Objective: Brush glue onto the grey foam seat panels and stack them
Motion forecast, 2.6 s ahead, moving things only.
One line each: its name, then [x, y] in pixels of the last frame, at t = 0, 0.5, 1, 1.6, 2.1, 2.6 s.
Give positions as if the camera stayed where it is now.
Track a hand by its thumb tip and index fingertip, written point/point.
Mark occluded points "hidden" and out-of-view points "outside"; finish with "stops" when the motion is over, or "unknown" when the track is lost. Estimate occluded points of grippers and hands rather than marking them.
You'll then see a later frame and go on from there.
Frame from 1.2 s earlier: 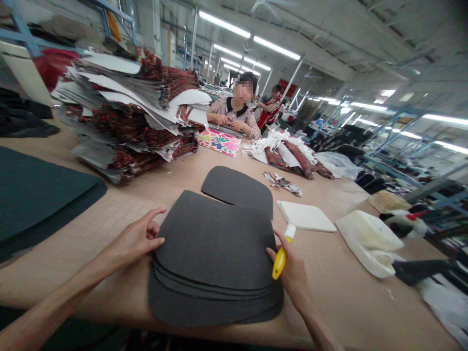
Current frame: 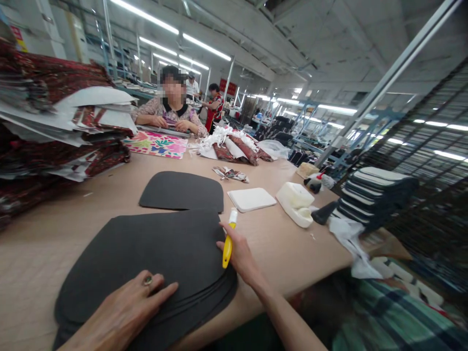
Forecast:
grey foam seat panel: [150, 261] [150, 264] [145, 269] [140, 284] [144, 276] [147, 273]
yellow-handled glue brush: [229, 239] [226, 241] [200, 257] [182, 278] [176, 278] [174, 277]
left hand: [146, 300]/[177, 288] [140, 306]/[179, 293] [127, 310]/[157, 288] [55, 300]/[62, 284] [91, 338]/[102, 324] [95, 338]/[96, 338]
right hand: [220, 244]/[219, 224] [220, 245]/[215, 227] [194, 259]/[186, 247] [167, 288]/[165, 272] [157, 297]/[162, 270] [156, 304]/[160, 268]

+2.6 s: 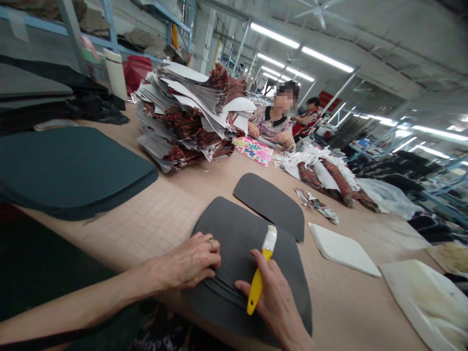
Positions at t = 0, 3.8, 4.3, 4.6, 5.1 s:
grey foam seat panel: [245, 252] [270, 222] [260, 221] [252, 225] [257, 226]
yellow-handled glue brush: [261, 270] [340, 264] [330, 253] [318, 260] [316, 259]
right hand: [243, 280]/[251, 254] [320, 250]/[320, 241] [319, 243]/[312, 241] [300, 250]/[303, 244] [297, 252]/[302, 246]

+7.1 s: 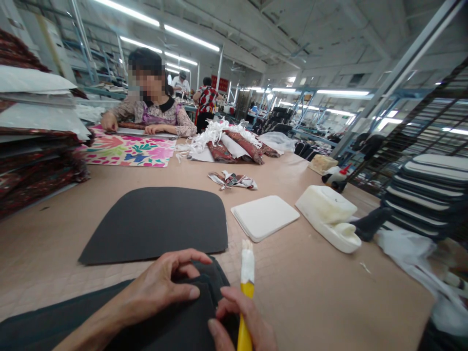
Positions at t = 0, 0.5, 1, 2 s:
left hand: [199, 294]/[208, 266] [204, 287]/[209, 267] [206, 269]/[212, 254] [204, 291]/[213, 252]

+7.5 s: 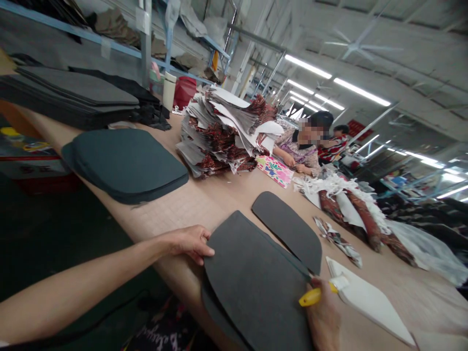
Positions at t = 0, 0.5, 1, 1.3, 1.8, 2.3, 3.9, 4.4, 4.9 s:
grey foam seat panel: [256, 288] [262, 289] [264, 279] [265, 272] [268, 257] stops
yellow-handled glue brush: [322, 292] [321, 287] [322, 281] [324, 280] [273, 262] [314, 306] [318, 323] [323, 316] [312, 269]
left hand: [217, 258]/[215, 252] [220, 254]/[213, 248] [257, 286]/[269, 277] [248, 272]/[260, 254] [241, 271]/[259, 251] [255, 268]/[262, 250] [237, 241]/[254, 229] unknown
right hand: [308, 285]/[310, 284] [314, 284]/[314, 277] [319, 287]/[313, 274] [318, 278]/[315, 272] [272, 259]/[269, 257] [312, 301]/[311, 287] [306, 309]/[318, 301] [303, 303]/[313, 298] [302, 267]/[302, 257]

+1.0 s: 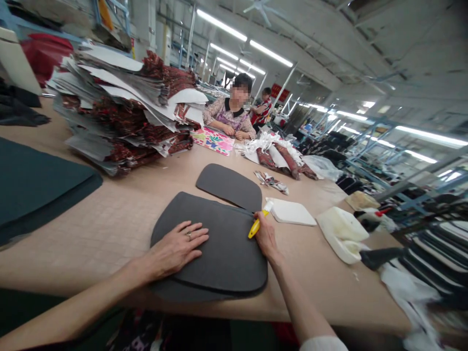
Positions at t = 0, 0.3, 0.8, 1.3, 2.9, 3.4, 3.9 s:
grey foam seat panel: [212, 244] [212, 238] [208, 225] stops
yellow-handled glue brush: [260, 220] [261, 219] [215, 227] [255, 242] [258, 251] [262, 244] [252, 215]
left hand: [203, 254]/[213, 241] [194, 247]/[204, 226] [190, 250]/[202, 224] [202, 240]/[208, 222] [181, 225]/[193, 207] unknown
right hand: [258, 225]/[253, 219] [256, 219]/[254, 216] [214, 225]/[211, 224] [253, 239]/[250, 229] [249, 247]/[255, 237] [249, 244]/[254, 236] [244, 218]/[243, 210]

